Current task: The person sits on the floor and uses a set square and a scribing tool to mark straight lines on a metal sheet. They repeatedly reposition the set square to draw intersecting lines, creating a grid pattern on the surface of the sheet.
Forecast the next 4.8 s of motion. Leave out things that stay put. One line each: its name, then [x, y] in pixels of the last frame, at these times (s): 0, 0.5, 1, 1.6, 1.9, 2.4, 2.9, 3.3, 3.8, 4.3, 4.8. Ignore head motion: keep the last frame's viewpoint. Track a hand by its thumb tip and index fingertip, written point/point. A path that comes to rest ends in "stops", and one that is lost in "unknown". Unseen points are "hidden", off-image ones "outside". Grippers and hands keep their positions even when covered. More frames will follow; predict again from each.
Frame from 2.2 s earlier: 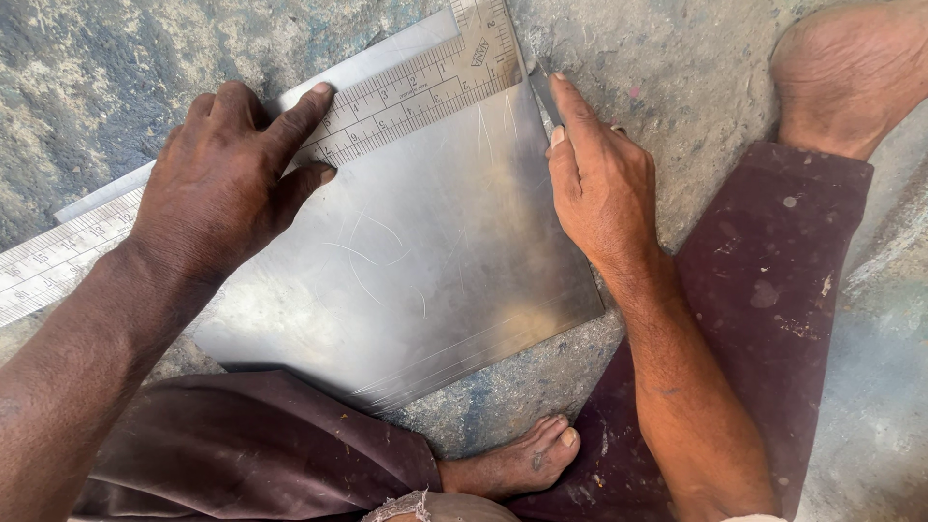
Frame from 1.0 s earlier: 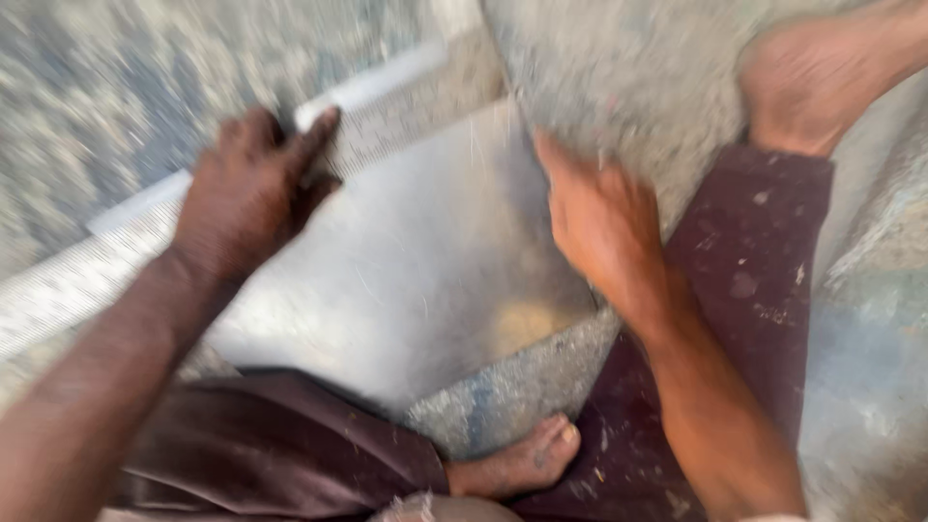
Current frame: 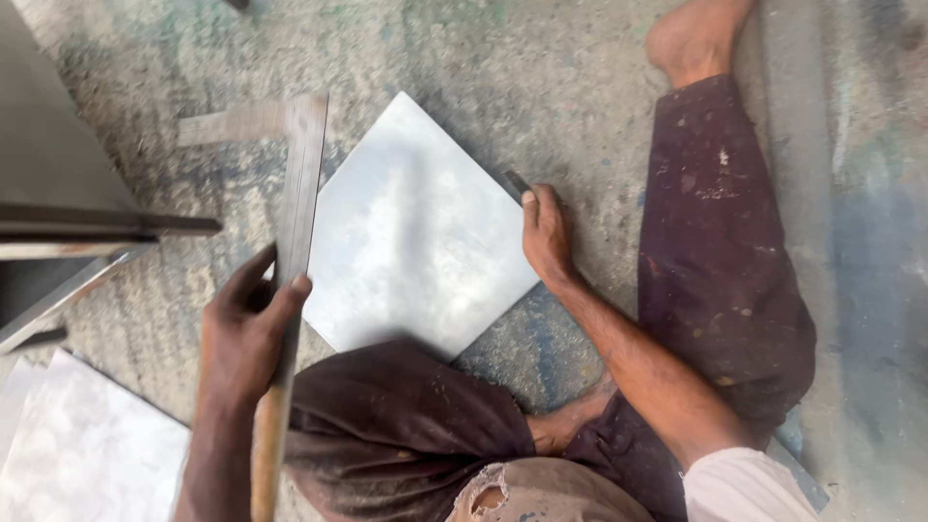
steel L-shaped set square: [297, 218] [306, 158] [340, 159] [289, 244] [358, 287] [373, 338] [361, 353] [305, 339] [315, 313] stops
small black scribing tool: [518, 183] [573, 224] [538, 218] [506, 209] [527, 221] [529, 212] [567, 171] [564, 86] [522, 218] [474, 271] [412, 266]
square scribed metal sheet: [410, 232] [410, 232] [410, 232] [404, 248] [353, 259] [376, 269] [410, 229] [411, 177] [335, 223] stops
left hand: [305, 282]/[267, 253] [325, 171]/[310, 168] [359, 168]/[340, 163] [298, 267]/[279, 217] [361, 349]/[337, 300] [385, 402]/[352, 364] [365, 426]/[338, 374] [296, 400]/[271, 360] [314, 349]/[292, 314] stops
right hand: [528, 195]/[526, 196] [583, 252]/[567, 243] [523, 266]/[534, 233] [509, 204]/[509, 220] [516, 204]/[522, 225] [527, 189]/[530, 210] [556, 175]/[567, 181] [548, 96]/[557, 102] [522, 239]/[528, 189] [479, 286]/[477, 281] [423, 276]/[411, 256]

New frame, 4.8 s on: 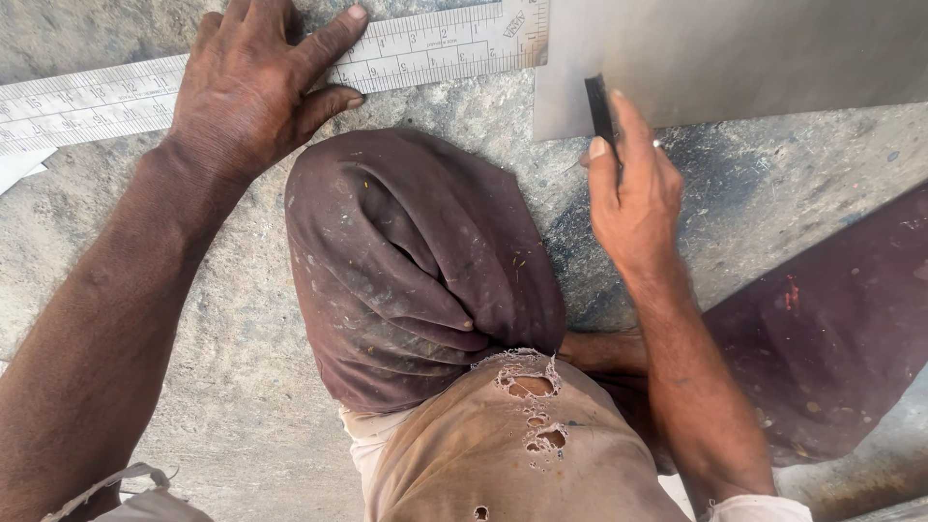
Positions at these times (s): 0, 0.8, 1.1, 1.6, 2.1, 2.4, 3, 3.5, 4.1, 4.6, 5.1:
steel L-shaped set square: [406, 52] [409, 50] [410, 52] [424, 46] [425, 45] [424, 47] [424, 48] [426, 49] [428, 47] [451, 35] [455, 34]
small black scribing tool: [599, 110] [575, 89] [550, 141] [608, 175] [632, 116] [604, 93] [591, 84] [581, 72] [578, 162] [628, 186] [633, 93]
left hand: [363, 111]/[358, 27] [361, 106]/[359, 26] [355, 105]/[354, 24] [376, 104]/[371, 25] [373, 105]/[370, 21] [369, 105]/[367, 21] [371, 103]/[368, 20] [375, 103]/[372, 19] [372, 101]/[378, 20] [396, 95]/[396, 11] [402, 94]/[400, 5]
right hand: [603, 140]/[615, 96] [579, 126]/[586, 72] [574, 181]/[574, 122] [613, 198]/[611, 189] [632, 148]/[639, 114] [604, 125]/[625, 69] [596, 119]/[608, 67] [584, 115]/[594, 63] [600, 200]/[596, 152] [631, 214]/[645, 174] [634, 127]/[651, 77]

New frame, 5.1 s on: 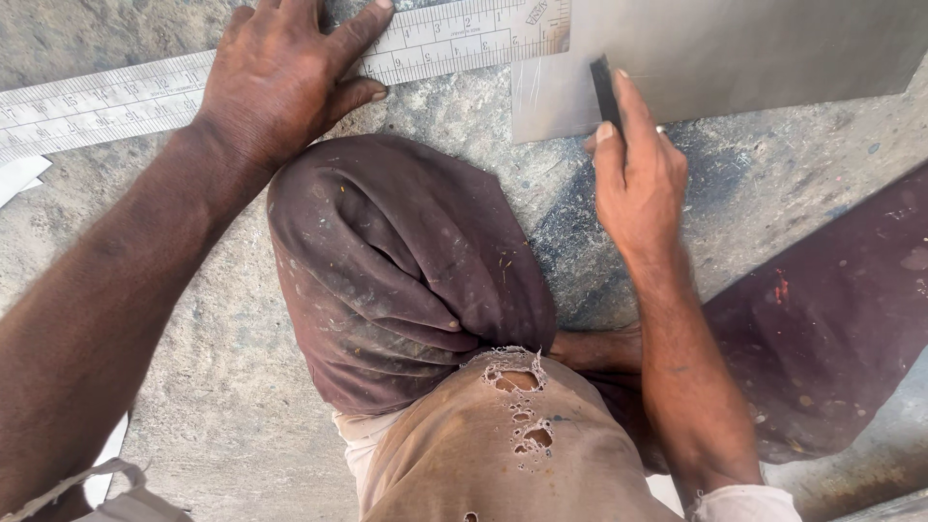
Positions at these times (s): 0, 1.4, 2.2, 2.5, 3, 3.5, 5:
steel L-shaped set square: [429, 41] [429, 41] outside [698, 15] [696, 48] [714, 27] outside
small black scribing tool: [606, 93] [575, 111] [832, 129] [837, 99] [850, 32] [852, 35] hidden
square scribed metal sheet: [721, 43] [721, 43] [721, 43] [721, 43] outside [663, 29] [663, 29]
left hand: [381, 100]/[374, 14] [378, 95]/[386, 5] outside [645, 10]/outside [628, 76]/[668, 12] [668, 7]/outside outside
right hand: [609, 126]/[622, 76] [591, 154]/[590, 104] [823, 148]/[818, 147] [823, 119]/[811, 113] [848, 44]/[848, 25] [837, 58]/[853, 28] [796, 102]/[770, 81]

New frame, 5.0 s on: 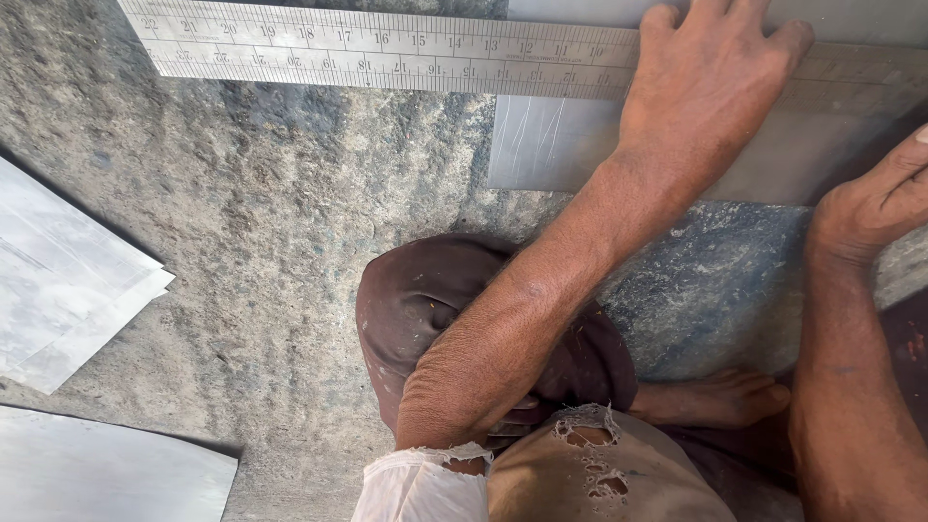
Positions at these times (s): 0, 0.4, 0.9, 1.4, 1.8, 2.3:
right hand: [922, 150]/[885, 122] [916, 146]/[890, 113] [903, 145]/[884, 114] [898, 137]/[875, 107] [896, 133]/[874, 102] [915, 135]/[884, 103]

